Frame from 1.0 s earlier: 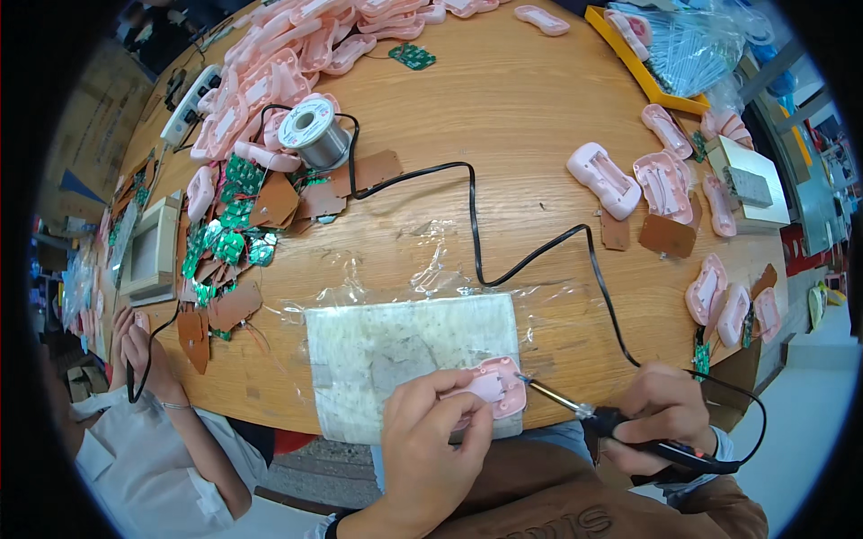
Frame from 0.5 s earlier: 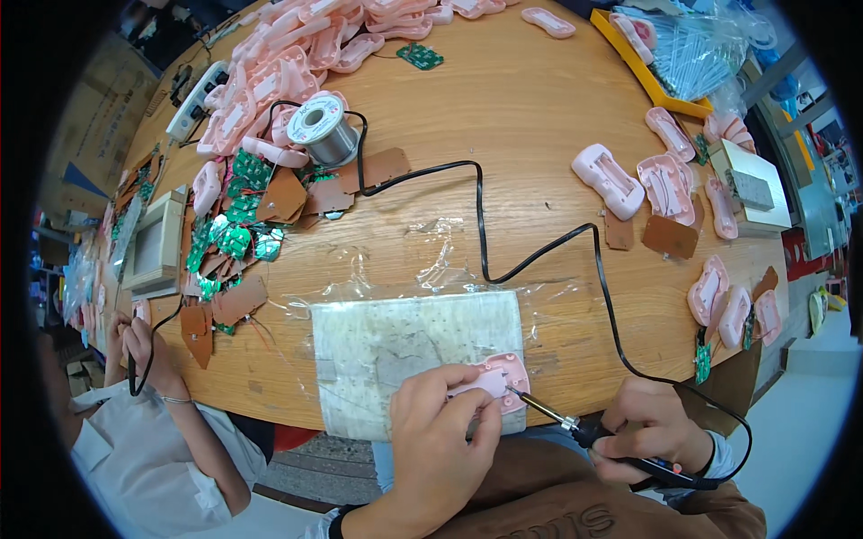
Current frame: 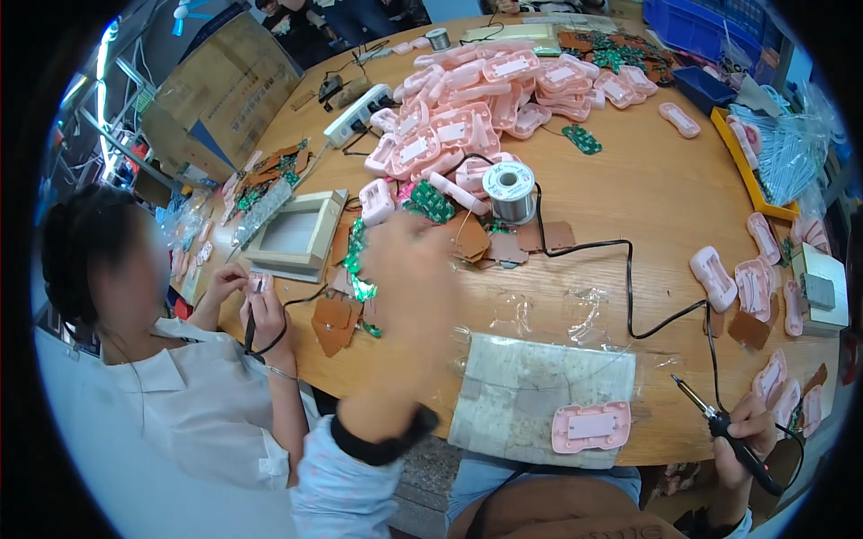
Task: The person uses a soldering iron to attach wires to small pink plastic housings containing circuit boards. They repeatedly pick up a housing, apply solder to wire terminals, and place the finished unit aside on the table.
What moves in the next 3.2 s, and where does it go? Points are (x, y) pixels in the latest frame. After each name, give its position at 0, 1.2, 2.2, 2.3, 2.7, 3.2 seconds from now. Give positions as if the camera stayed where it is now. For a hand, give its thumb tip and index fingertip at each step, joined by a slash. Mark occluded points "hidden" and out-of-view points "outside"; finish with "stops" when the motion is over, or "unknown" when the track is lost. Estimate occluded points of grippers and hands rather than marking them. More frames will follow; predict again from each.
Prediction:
black soldering iron: (725, 430) (684, 419) (704, 443) (701, 457) (669, 481) (681, 474)
green circuit board with wires: hidden (576, 367) (557, 461) (570, 455) stops
left hand: (443, 257)/(445, 232) (561, 383)/(557, 380) (585, 448)/(585, 440) (592, 442)/(590, 435) stops
right hand: (717, 444)/(736, 431) (617, 466)/(655, 453) (673, 476)/(703, 434) (675, 484)/(709, 453) (654, 496)/(673, 481) (665, 489)/(686, 474)

